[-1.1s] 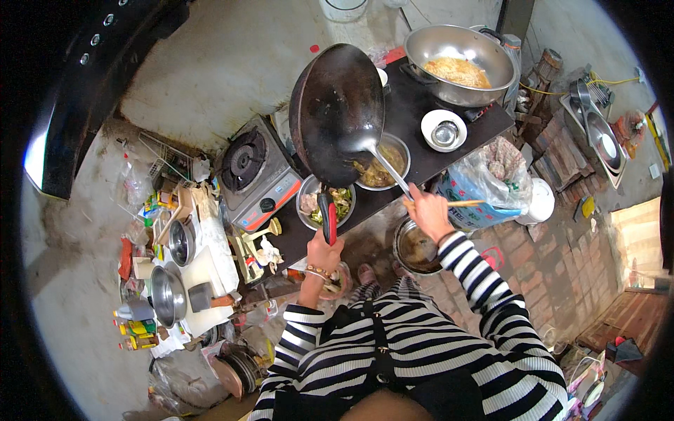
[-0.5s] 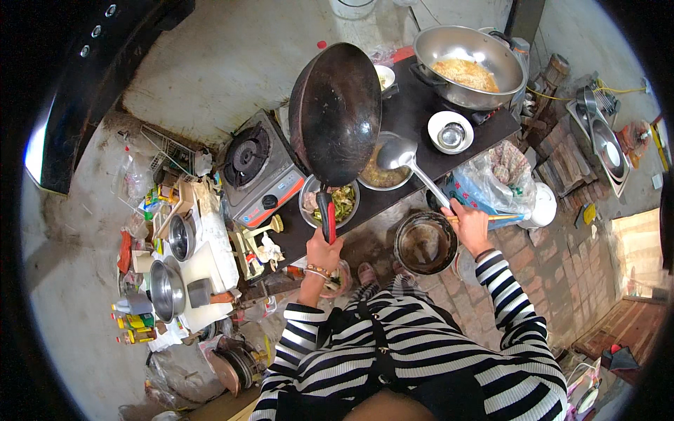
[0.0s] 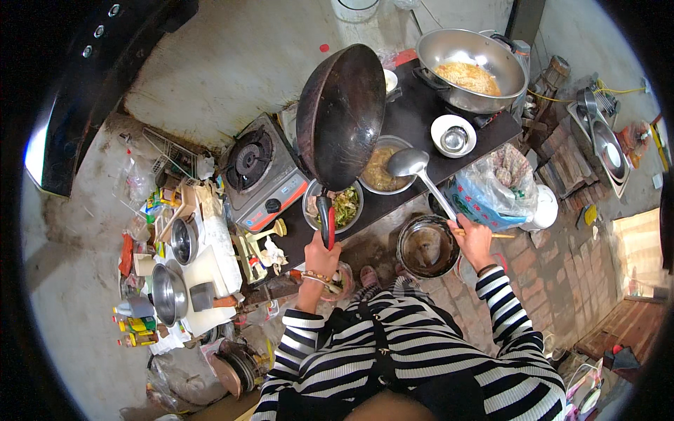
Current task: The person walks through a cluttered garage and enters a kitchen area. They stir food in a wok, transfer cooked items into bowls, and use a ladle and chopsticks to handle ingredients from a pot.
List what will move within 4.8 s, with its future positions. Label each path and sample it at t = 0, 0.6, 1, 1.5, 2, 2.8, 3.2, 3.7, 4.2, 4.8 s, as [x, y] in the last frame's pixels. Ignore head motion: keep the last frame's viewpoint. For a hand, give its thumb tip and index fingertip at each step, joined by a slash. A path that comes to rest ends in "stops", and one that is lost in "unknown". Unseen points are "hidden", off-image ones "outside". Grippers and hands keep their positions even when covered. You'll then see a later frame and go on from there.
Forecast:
black wok with red handle: [341, 116] [368, 113] [321, 118] [236, 153] stops
metal ladle spatula: [423, 177] [423, 174] [395, 144] [248, 158] [243, 164] stops
pair of wooden chopsticks: [487, 235] [479, 236] [449, 216] [302, 175] [428, 171] [440, 211] [423, 216] [450, 239] hidden hidden
left hand: [338, 241]/[328, 240] [335, 243]/[326, 239] [334, 242]/[326, 245] [257, 221]/[254, 234] [219, 214]/[240, 209] [283, 207]/[281, 219] [306, 225]/[308, 233] [329, 264]/[332, 273] [312, 349]/[317, 349] [153, 308]/[157, 311]
right hand: [452, 221]/[462, 223] [450, 222]/[459, 222] [425, 198]/[435, 196] [268, 179]/[273, 170] [399, 157]/[409, 162] [419, 190]/[426, 202] [413, 183]/[415, 187] [429, 209]/[432, 214] [394, 291]/[398, 291] [367, 301]/[373, 296]

